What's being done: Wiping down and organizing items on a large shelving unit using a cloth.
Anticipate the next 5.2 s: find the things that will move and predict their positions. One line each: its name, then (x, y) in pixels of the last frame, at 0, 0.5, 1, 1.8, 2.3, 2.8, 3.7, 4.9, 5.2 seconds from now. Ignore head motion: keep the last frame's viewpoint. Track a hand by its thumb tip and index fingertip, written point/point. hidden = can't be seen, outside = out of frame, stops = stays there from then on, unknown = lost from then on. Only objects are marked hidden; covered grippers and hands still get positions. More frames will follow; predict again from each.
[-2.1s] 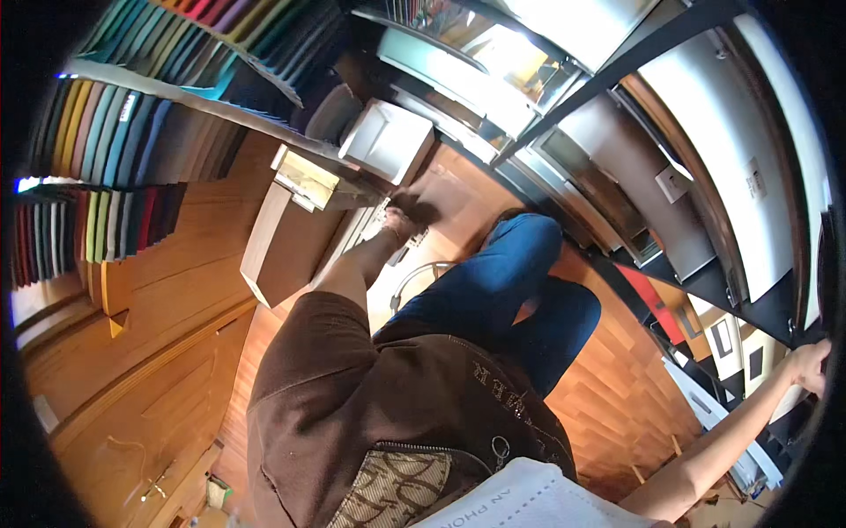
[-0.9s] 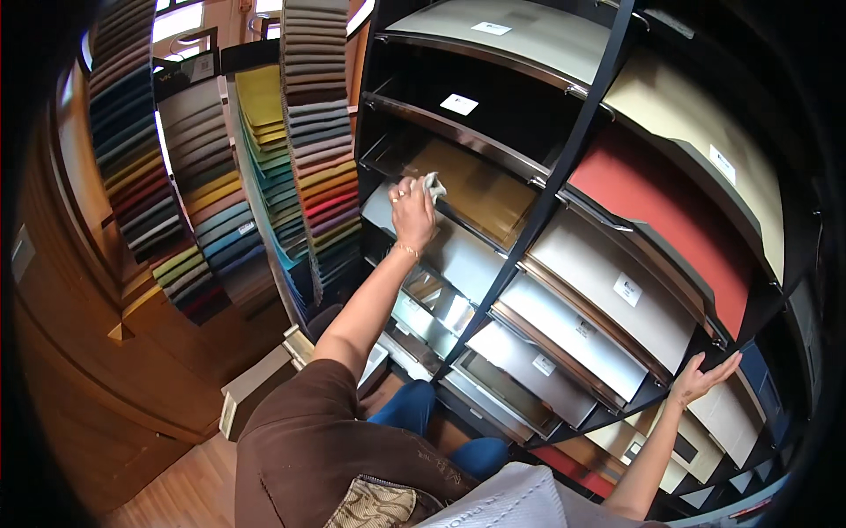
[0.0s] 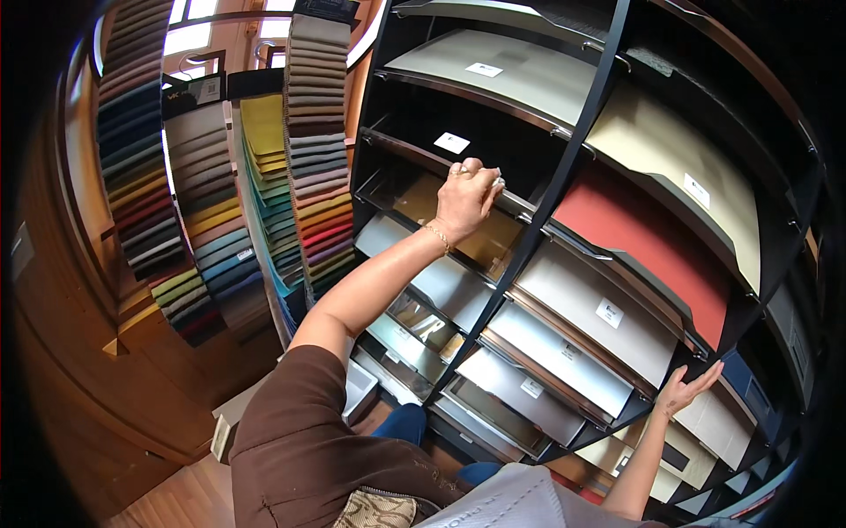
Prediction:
white cleaning cloth: (497, 183) (476, 165) (527, 139) (621, 96) (547, 121) (459, 88) (489, 99) (470, 66) (476, 76)
left hand: (495, 186)/(494, 173) (468, 167)/(468, 160) (599, 132)/(602, 128) (610, 97)/(610, 91) (535, 121)/(536, 111) (452, 90)/(451, 80) (492, 90)/(481, 88) (460, 64)/(464, 60) (480, 75)/(460, 72)
right hand: (691, 368)/(721, 362) (691, 367)/(721, 360) (712, 198)/(721, 183) (704, 194)/(706, 198) (710, 195)/(712, 201) stops

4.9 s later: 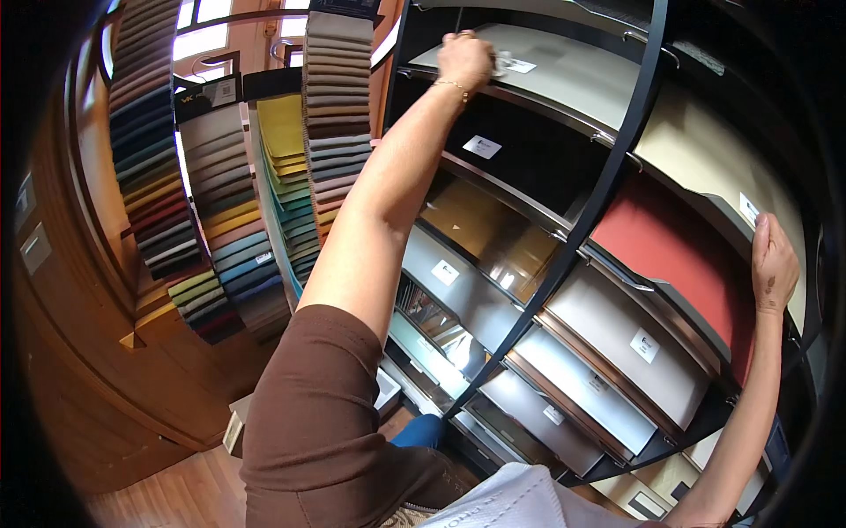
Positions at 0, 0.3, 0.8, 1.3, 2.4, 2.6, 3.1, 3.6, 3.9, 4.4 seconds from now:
white cleaning cloth: (500, 63) (506, 74) (480, 63) (422, 126) (410, 148) (441, 165) (553, 205) (501, 180) (559, 211) (469, 167)
left hand: (489, 62)/(493, 57) (511, 73)/(490, 70) (493, 67)/(475, 72) (421, 120)/(414, 124) (411, 128)/(401, 134) (443, 145)/(431, 152) (560, 219)/(556, 208) (505, 193)/(503, 180) (561, 236)/(561, 213) (473, 188)/(466, 163)

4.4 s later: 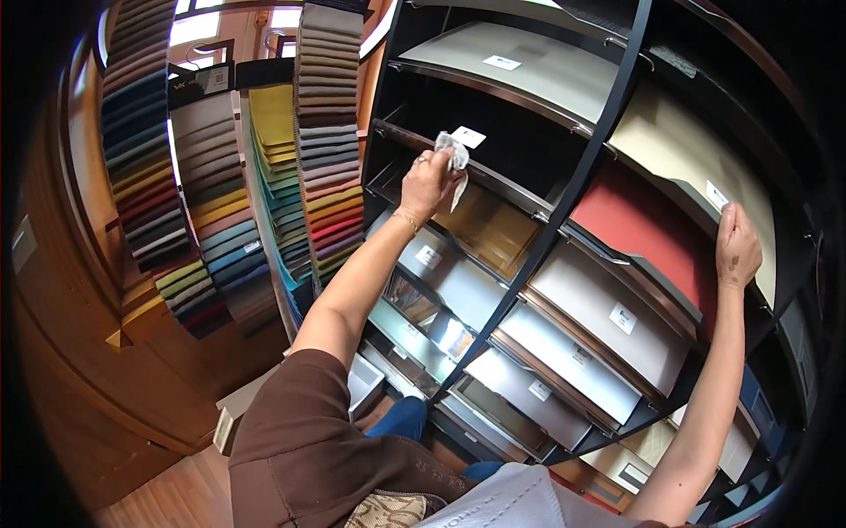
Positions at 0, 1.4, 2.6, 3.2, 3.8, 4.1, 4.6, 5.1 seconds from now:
white cleaning cloth: (453, 156) (411, 119) hidden hidden (554, 189) (473, 147) (543, 174) (424, 117)
left hand: (456, 175)/(451, 152) (403, 107)/(398, 100) (601, 129)/(606, 107) (466, 117)/(453, 106) (539, 196)/(543, 188) (462, 150)/(463, 149) (526, 182)/(535, 174) (479, 131)/(464, 133)
right hand: (731, 205)/(730, 210) (740, 214)/(738, 216) stops

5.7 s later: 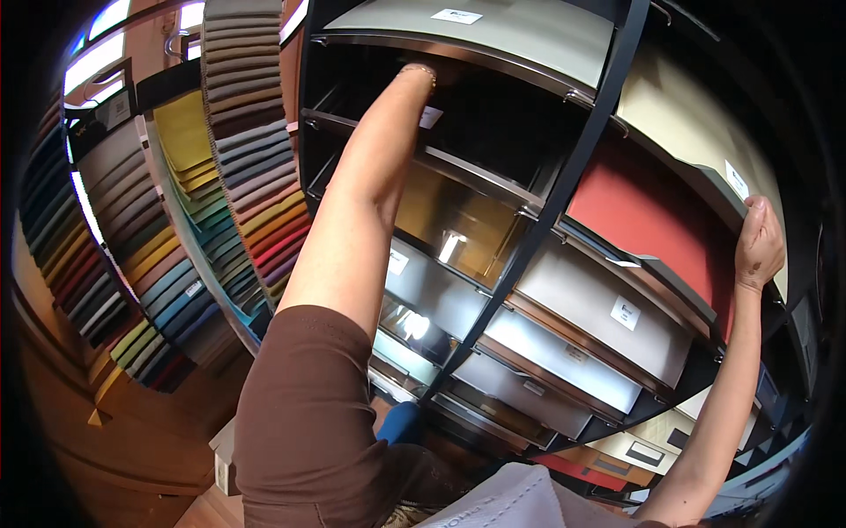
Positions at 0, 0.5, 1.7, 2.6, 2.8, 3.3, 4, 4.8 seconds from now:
white cleaning cloth: hidden hidden (416, 137) (685, 130) (668, 134) (761, 253) (725, 237) (684, 223)
left hand: (483, 63)/(485, 47) (565, 79)/(564, 56) (399, 157)/(426, 134) (630, 125)/(654, 107) (637, 106)/(650, 89) (636, 103)/(636, 97) (648, 115)/(642, 112) (653, 117)/(643, 112)
right hand: (760, 201)/(753, 202) (760, 201)/(753, 201) (745, 186)/(742, 182) (654, 189)/(667, 147) (653, 183)/(646, 154) (739, 280)/(740, 271) (724, 191)/(729, 182) (687, 236)/(679, 212)

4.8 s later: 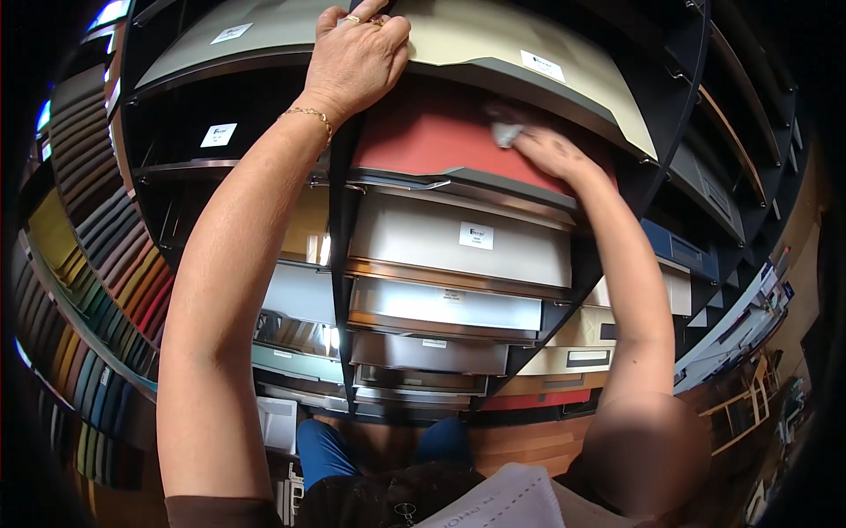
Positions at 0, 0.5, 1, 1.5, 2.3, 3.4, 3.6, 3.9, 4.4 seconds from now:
white cleaning cloth: (505, 129) (492, 129) (478, 130) (461, 131) (469, 133) (612, 164) (609, 148) (607, 188) (499, 147)
left hand: (409, 42)/(397, 42) (399, 43)/(386, 46) (418, 42)/(408, 43) (416, 45)/(402, 45) (391, 41)/(383, 37) (383, 39)/(381, 31) (388, 38)/(386, 31) (398, 39)/(384, 41) (386, 41)/(384, 35)
right hand: (511, 139)/(499, 123) (511, 90)/(516, 69) (398, 121)/(403, 112) (495, 157)/(456, 146) (453, 142)/(460, 110) (608, 189)/(609, 177) (609, 179)/(610, 178) (617, 202)/(608, 183) (468, 197)/(477, 156)

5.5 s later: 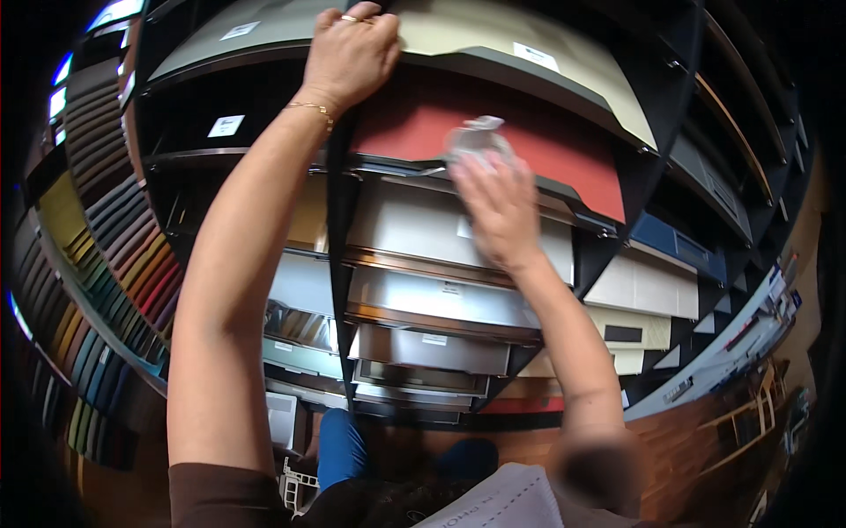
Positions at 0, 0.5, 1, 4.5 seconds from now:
white cleaning cloth: (477, 140) (381, 128) (494, 157) hidden
left hand: (392, 39)/(389, 32) (400, 40)/(401, 32) (403, 44)/(395, 45) (427, 30)/(416, 31)
right hand: (483, 204)/(459, 168) (381, 196)/(359, 162) (493, 213)/(467, 180) (365, 220)/(374, 208)

